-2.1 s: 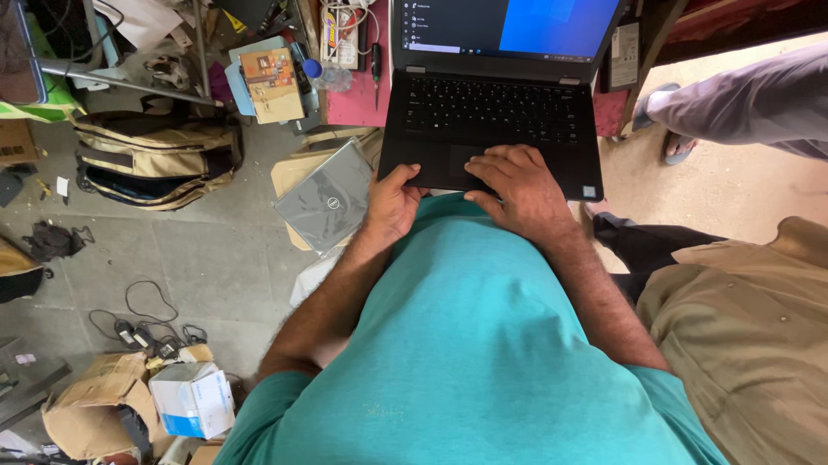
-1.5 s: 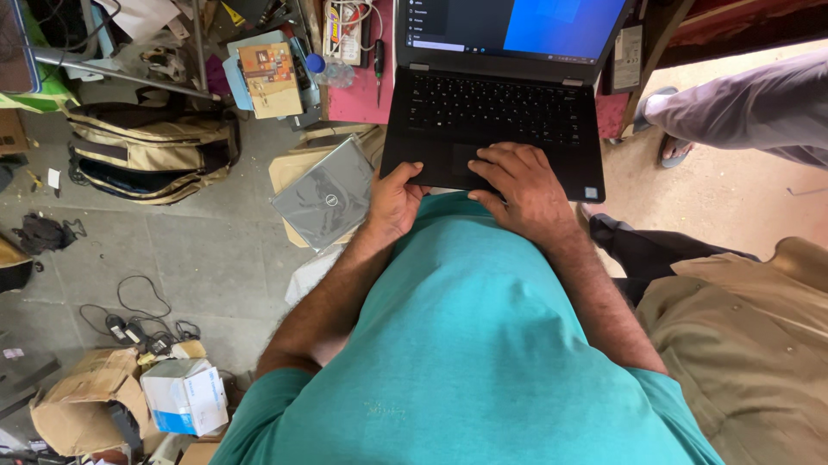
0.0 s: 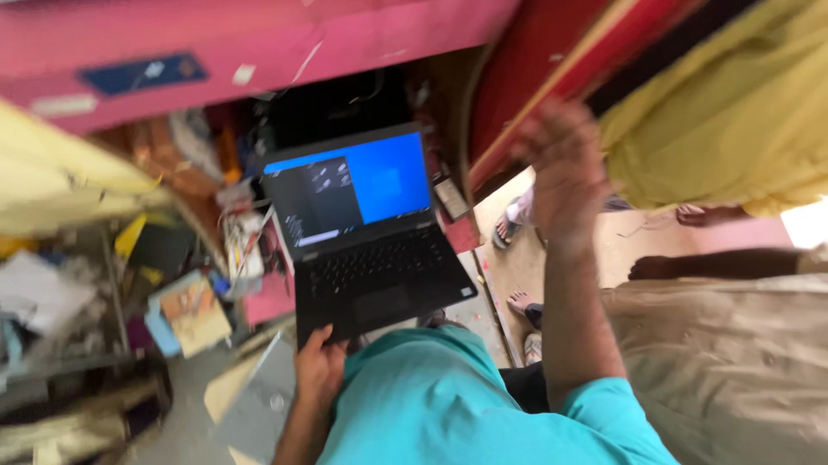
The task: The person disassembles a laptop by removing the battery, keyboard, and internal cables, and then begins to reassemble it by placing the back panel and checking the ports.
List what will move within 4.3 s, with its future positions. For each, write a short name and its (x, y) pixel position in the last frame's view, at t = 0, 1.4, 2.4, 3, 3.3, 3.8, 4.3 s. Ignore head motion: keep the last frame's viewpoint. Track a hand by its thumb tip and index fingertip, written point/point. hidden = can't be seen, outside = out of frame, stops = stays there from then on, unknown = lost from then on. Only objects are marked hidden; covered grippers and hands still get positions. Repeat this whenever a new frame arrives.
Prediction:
right hand: (614, 179)/(568, 107) (463, 304)/(477, 292) (468, 310)/(479, 303) (655, 193)/(573, 145) (627, 204)/(550, 162) (467, 288)/(478, 289) (469, 315)/(478, 310)

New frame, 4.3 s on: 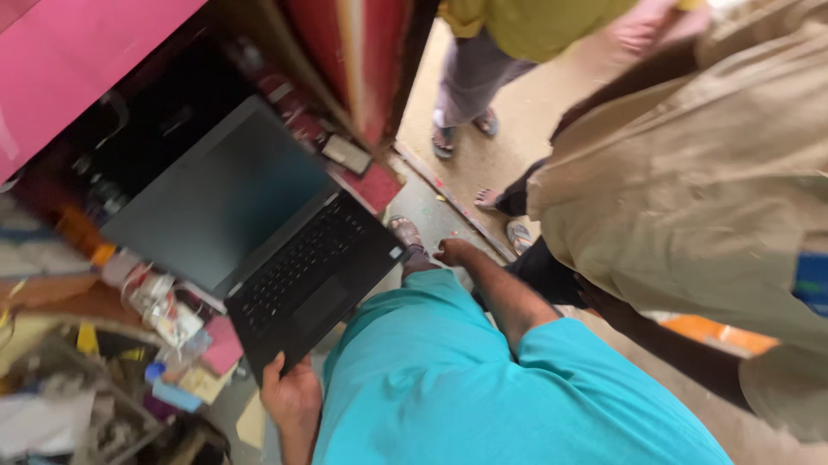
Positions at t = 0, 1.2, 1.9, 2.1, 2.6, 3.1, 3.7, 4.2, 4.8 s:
black laptop: (265, 235) (277, 243) (280, 244) (283, 245) (284, 245) (289, 245) (307, 258) (311, 261) (310, 266)
left hand: (278, 358)/(267, 336) (292, 356)/(280, 343) (289, 358)/(280, 343) (293, 360)/(282, 342) (288, 362)/(279, 340) (287, 368)/(281, 344) (292, 377)/(290, 353) (298, 372)/(296, 351) (296, 375)/(299, 355)
right hand: (424, 257)/(432, 247) (422, 251)/(431, 243) (416, 119)/(372, 98) (351, 106)/(322, 90) (299, 124)/(290, 124) (299, 135)/(294, 147) (327, 150)/(321, 144) (332, 157)/(328, 147) (331, 175)/(330, 156)

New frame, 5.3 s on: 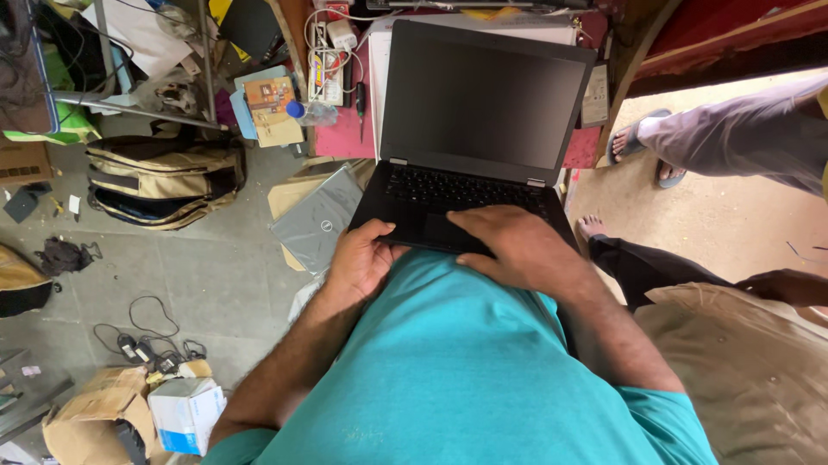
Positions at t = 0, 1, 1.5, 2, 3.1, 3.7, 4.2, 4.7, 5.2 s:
black laptop: (472, 155) (477, 156) (469, 157) (468, 124) (466, 131) stops
left hand: (389, 225)/(398, 210) (404, 225)/(412, 214) (390, 223)/(358, 178) (388, 182)/(374, 158) (398, 95)/(382, 78) (401, 95)/(377, 79) (396, 99)/(370, 81) (393, 133)/(368, 96) (390, 136)/(371, 106)
right hand: (461, 266)/(453, 209) (434, 228)/(423, 202) (439, 220)/(420, 195) (437, 186)/(421, 170) (446, 95)/(431, 44) (446, 92)/(433, 42) (448, 100)/(436, 42) (482, 171)/(503, 96) (499, 147)/(504, 81)

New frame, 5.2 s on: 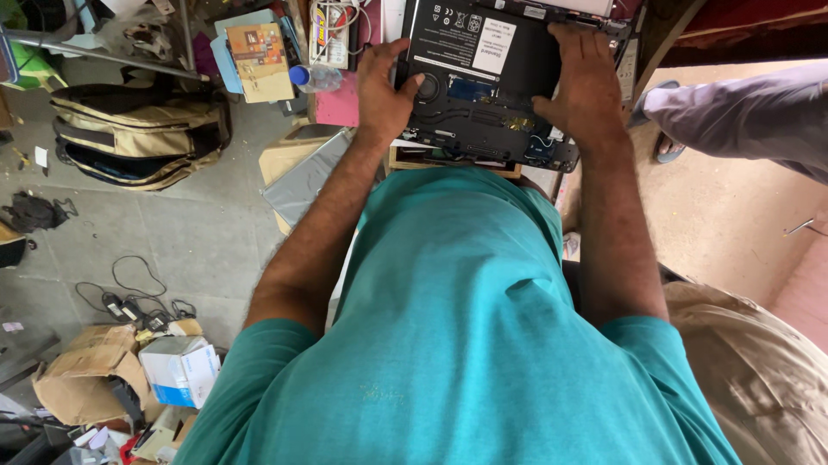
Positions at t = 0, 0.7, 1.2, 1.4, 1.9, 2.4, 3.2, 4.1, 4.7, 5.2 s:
black laptop battery with white label: (489, 46) (488, 49) (487, 49) (487, 49) (493, 29) (497, 28) (508, 8) (497, 26) (497, 17) (504, 23)
left hand: (420, 79)/(405, 41) (418, 80)/(403, 45) (421, 82)/(407, 43) (423, 82)/(407, 43) (438, 65)/(426, 22) (433, 34)/outside (442, 15)/outside (431, 22)/outside (432, 28)/outside (431, 16)/outside
right hand: (536, 103)/(556, 27) (535, 96)/(552, 23) (534, 84)/(553, 17) (537, 87)/(546, 30) (518, 86)/(533, 42) (549, 61)/(582, 24) (553, 35)/(586, 22) (554, 39)/(582, 12) (560, 33)/(582, 10) (567, 41)/(588, 21)

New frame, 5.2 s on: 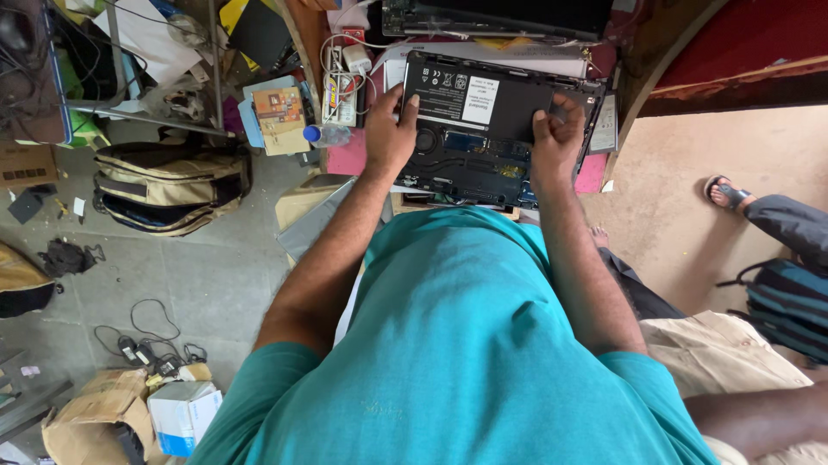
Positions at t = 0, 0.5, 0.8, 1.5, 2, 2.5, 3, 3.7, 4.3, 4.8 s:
black laptop battery with white label: (481, 101) (475, 100) (473, 99) (475, 103) (476, 105) (475, 114) (474, 116) (481, 106) (457, 114) (457, 114)
left hand: (417, 98)/(403, 81) (434, 124)/(399, 73) (431, 129)/(395, 77) (433, 136)/(402, 82) (433, 129)/(405, 88) (433, 128)/(404, 101) (436, 134)/(408, 103) (482, 151)/(461, 100) (446, 177)/(422, 135) (355, 266)/(342, 267)
right hand: (539, 113)/(556, 97) (529, 121)/(549, 95) (515, 135)/(549, 88) stops

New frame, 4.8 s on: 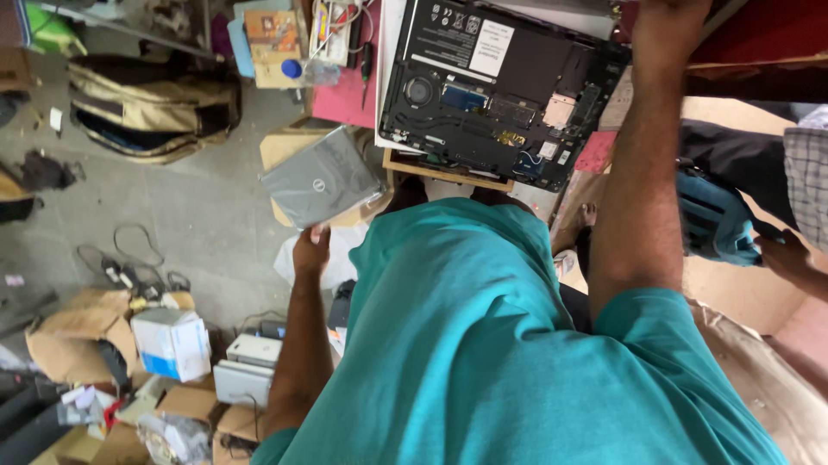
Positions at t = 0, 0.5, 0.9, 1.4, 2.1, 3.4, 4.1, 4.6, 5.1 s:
black laptop: (502, 90) (502, 90) (502, 90) (502, 90) (502, 90) (466, 103) (459, 151) (484, 162) (463, 88)
black laptop back panel: hidden hidden hidden hidden hidden (555, 7) (555, 7) (531, 78) (3, 180)
left hand: (329, 221)/(315, 220) (385, 295)/(396, 291) (319, 243)/(312, 240) (308, 217)/(301, 213) (314, 218)/(305, 215) (387, 144)/(359, 106) (369, 127)/(337, 99) (418, 118)/(418, 99) outside

